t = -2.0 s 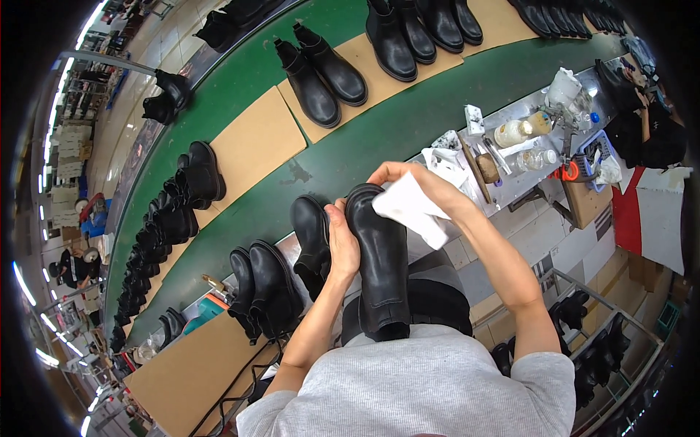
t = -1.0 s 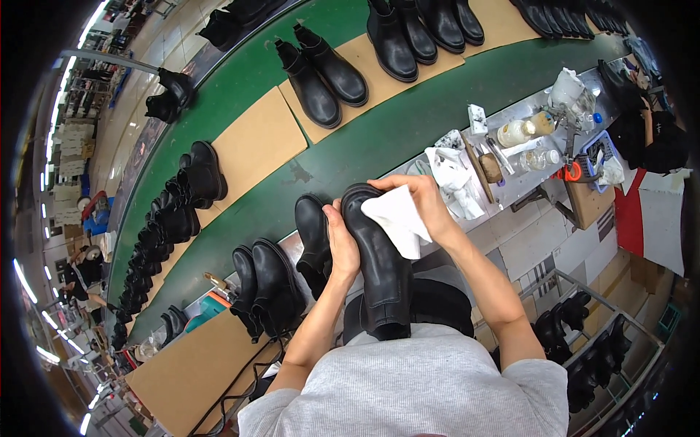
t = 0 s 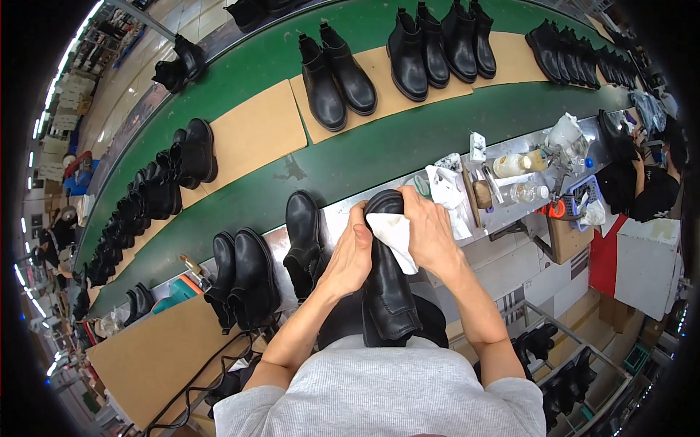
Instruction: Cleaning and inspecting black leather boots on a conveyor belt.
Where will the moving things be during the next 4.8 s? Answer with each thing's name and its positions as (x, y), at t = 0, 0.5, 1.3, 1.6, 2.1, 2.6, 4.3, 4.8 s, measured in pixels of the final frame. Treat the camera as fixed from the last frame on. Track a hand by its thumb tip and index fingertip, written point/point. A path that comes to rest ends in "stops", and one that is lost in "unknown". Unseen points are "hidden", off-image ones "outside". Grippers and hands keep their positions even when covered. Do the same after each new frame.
black leather ankle boot: (387, 273) (389, 279) (368, 264) (369, 266) (355, 246) (363, 235) (366, 213) (366, 255)
small white wiping cloth: (394, 237) (392, 243) (385, 233) (374, 218) (489, 193) (479, 185) (457, 183) (410, 227)
left hand: (354, 230)/(370, 203) (377, 242)/(364, 211) (323, 209)/(352, 209) (325, 210)/(347, 212) (306, 194)/(331, 197) (368, 207)/(323, 190) (371, 181)/(327, 153) (387, 231)/(346, 184)
right hand: (397, 216)/(401, 190) (389, 233)/(400, 201) (375, 223)/(379, 194) (375, 213)/(377, 193) (496, 190)/(497, 177) (493, 187)/(489, 166) (417, 178)/(407, 167) (375, 206)/(374, 162)

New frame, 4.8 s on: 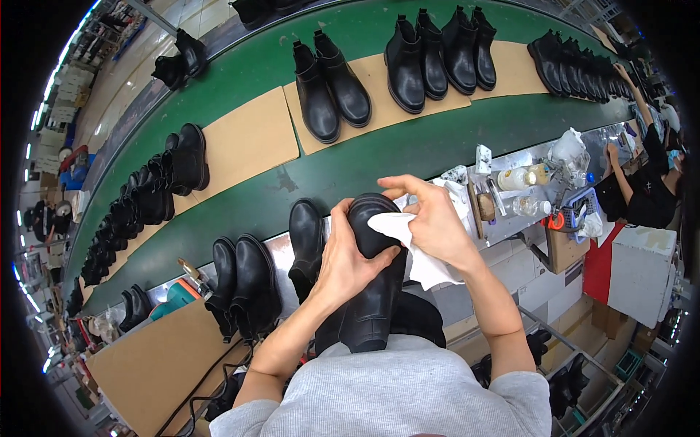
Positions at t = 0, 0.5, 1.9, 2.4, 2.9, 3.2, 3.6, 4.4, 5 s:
black leather ankle boot: (374, 273) (371, 282) hidden (368, 287) stops
small white wiping cloth: (418, 247) (424, 252) (411, 255) (407, 256) (397, 252) (398, 252) (399, 254) (407, 261) (401, 263)
right hand: (384, 225)/(383, 179) (386, 231)/(387, 183) (379, 233)/(389, 188) (379, 233)/(387, 188) (371, 226)/(382, 183) (377, 230)/(381, 188) (372, 228)/(382, 188) (382, 239)/(383, 199) (377, 242)/(382, 197)

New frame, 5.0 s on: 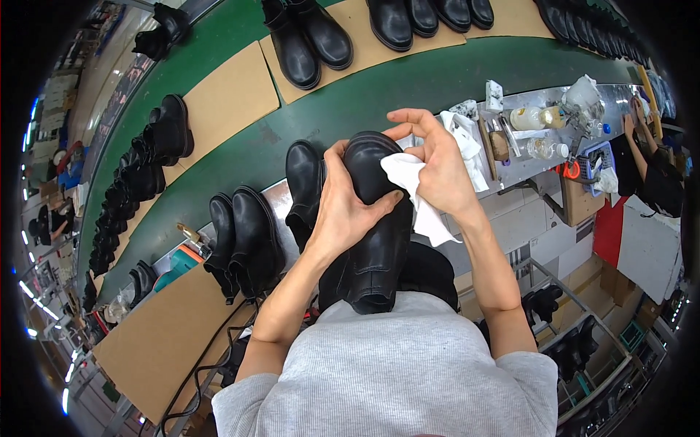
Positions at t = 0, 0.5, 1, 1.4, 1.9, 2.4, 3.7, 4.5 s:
black leather ankle boot: (377, 227) (377, 227) (377, 227) (378, 228) (378, 230) (373, 228) (366, 219) (364, 221)
small white wiping cloth: (418, 192) (416, 190) (420, 195) (421, 196) (421, 197) (426, 202) (514, 189) (485, 176)
left hand: (399, 195)/(352, 144) (399, 196)/(353, 143) (399, 197)/(353, 143) (401, 198)/(354, 144) (400, 198)/(354, 144) (392, 200)/(347, 147) (364, 191)/(332, 144) (374, 199)/(321, 144)
right hand: (389, 168)/(392, 119) (389, 165)/(395, 119) (392, 165)/(397, 120) (394, 164)/(399, 119) (394, 164)/(399, 118) (399, 175)/(393, 131) (516, 160)/(505, 145) (482, 151)/(474, 127)

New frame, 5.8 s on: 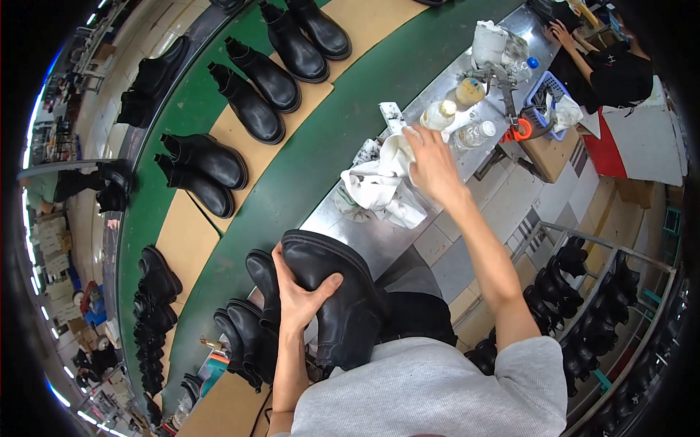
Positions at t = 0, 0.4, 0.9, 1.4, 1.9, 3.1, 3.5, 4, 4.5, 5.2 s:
black leather ankle boot: (339, 295) (344, 300) (351, 295) (352, 298) (352, 296) (361, 298) (359, 296) (354, 300) (340, 300) (329, 301)
small white wiping cloth: (396, 153) (407, 152) (407, 152) (407, 152) (407, 152) (407, 152) (407, 152) (407, 152) (407, 152) (436, 182)
large stained white rag: (380, 192) (370, 188) (421, 243) (462, 219) (463, 181) (398, 252) (391, 242) (396, 248) (393, 228) (375, 230)
clear plastic bottle: (472, 134) (472, 134) (472, 134) (472, 134) (501, 142) (480, 139) stops
left hand: (342, 274)/(290, 237) (343, 280)/(290, 244) (345, 273)/(304, 235) (356, 280)/(305, 232) (357, 276)/(304, 231) (377, 278)/(324, 234) (375, 276)/(324, 234) (368, 279)/(318, 238) (333, 280)/(283, 249) (320, 283)/(269, 254)
right hand: (421, 161)/(408, 131) (391, 191)/(381, 183) (459, 249)/(451, 240) (506, 178)/(505, 157) (486, 184)/(491, 158) (371, 251)/(360, 234) (360, 244)/(353, 230) (364, 252)/(351, 236) (371, 207)/(362, 188) (456, 162)/(460, 159)

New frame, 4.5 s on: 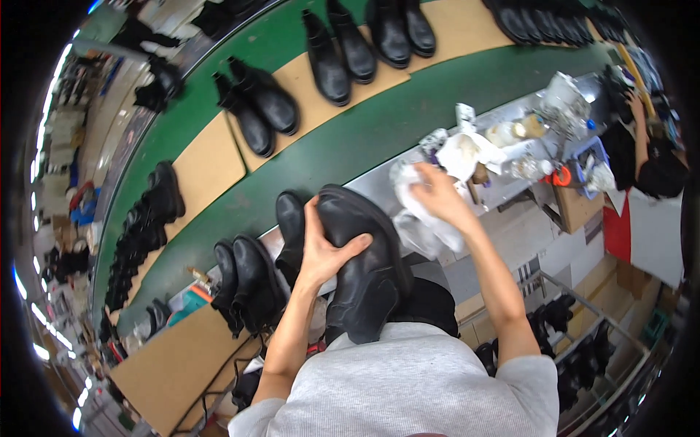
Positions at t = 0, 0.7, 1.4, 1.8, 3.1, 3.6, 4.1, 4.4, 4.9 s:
black leather ankle boot: (364, 264) (353, 262) (366, 253) (364, 253) (361, 255) (351, 251) (349, 225) (334, 224) (354, 209)
small white wiping cloth: (465, 154) (475, 189) (527, 144) (527, 146) (393, 206) (375, 210) (483, 160) (494, 160) (494, 160)
large stained white rag: (424, 216) (371, 235) stops
bottle of cream-white liquid: (504, 133) (504, 133) (571, 99) (560, 92) (501, 126) stops
left hand: (371, 239)/(326, 198) (357, 239)/(310, 199) (379, 230)/(334, 183) (374, 228)/(325, 182) (375, 232)/(327, 186) (368, 222)/(315, 180) (339, 198)/(311, 183) (282, 247)/(283, 244) (296, 252)/(287, 224)
right hand: (418, 188)/(414, 168) (497, 176)/(501, 175) (541, 138)/(555, 116) (556, 123)/(566, 106) (367, 187)/(331, 144) (353, 200)/(339, 131) (475, 145)/(469, 115) (364, 195)/(366, 188) (344, 187)/(319, 203)

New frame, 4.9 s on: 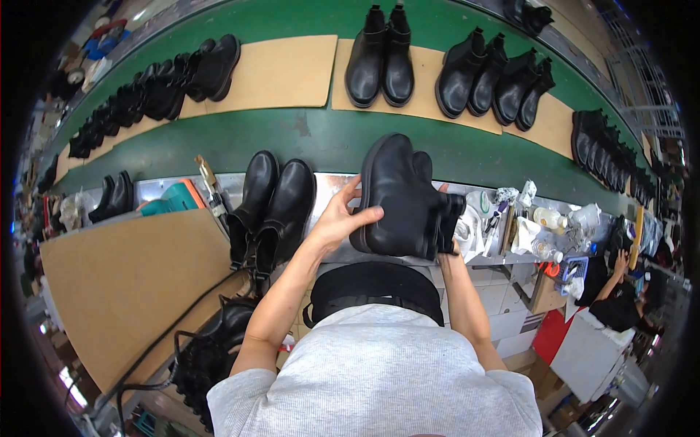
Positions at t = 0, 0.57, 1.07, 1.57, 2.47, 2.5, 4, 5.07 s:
black leather ankle boot: (440, 208) (415, 151) (439, 151) (444, 159) (409, 155) (412, 154) (419, 188) (419, 188)
black leather ankle boot: (396, 199) (374, 140) (358, 191) (358, 191) (367, 154) (370, 153) (356, 311) (127, 271)
left hand: (383, 213)/(368, 179) (351, 145)/(365, 155) (322, 193)/(315, 185) (444, 162)/(443, 127) (345, 159)/(366, 167) (347, 156)/(367, 166) (337, 323)/(323, 268) (124, 265)/(122, 261)
right hand: (448, 186)/(408, 181) (435, 137)/(410, 141) (449, 149)/(432, 147) (441, 148)/(423, 142) (429, 149)/(401, 155) (431, 145)/(403, 151) (372, 307)/(337, 238) (387, 306)/(389, 291)

